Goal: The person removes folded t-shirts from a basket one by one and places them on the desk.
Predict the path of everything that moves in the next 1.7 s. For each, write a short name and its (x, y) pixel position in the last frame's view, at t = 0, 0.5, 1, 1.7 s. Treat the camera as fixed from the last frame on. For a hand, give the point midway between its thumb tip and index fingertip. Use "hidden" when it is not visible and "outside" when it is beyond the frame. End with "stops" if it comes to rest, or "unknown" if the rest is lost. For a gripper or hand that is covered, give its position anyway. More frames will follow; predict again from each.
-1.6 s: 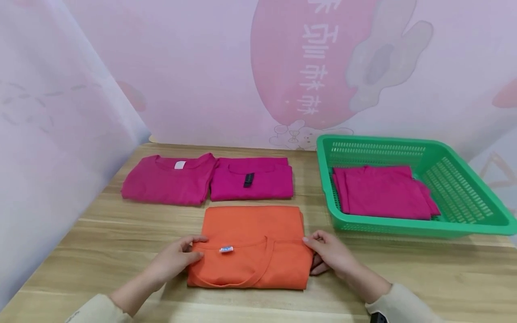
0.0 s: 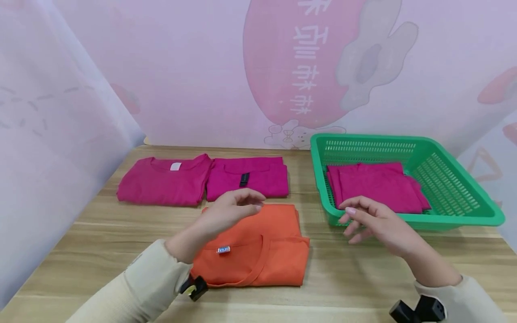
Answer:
left hand: (254, 204) (294, 192) (318, 188) (346, 188)
right hand: (332, 208) (345, 188) (369, 180) (390, 175)

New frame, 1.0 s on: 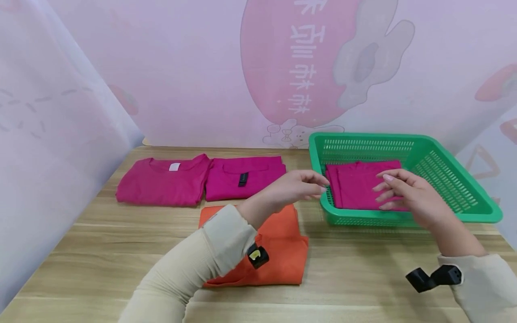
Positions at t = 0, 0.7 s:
left hand: (316, 187) (344, 187)
right hand: (367, 178) (388, 173)

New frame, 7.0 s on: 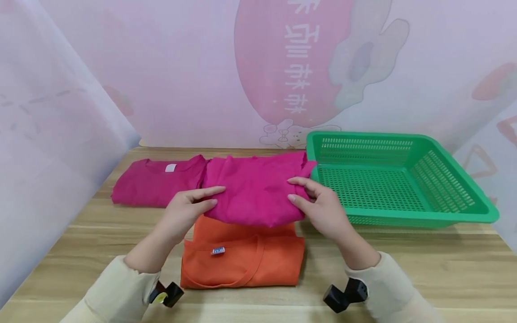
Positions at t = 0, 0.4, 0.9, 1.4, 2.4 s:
folded magenta t-shirt: (257, 189) (233, 196) (203, 213) (168, 219) (128, 234)
left hand: (214, 194) (190, 202) (161, 212) (127, 222) (83, 235)
right hand: (278, 188) (255, 197) (224, 211) (196, 215) (159, 228)

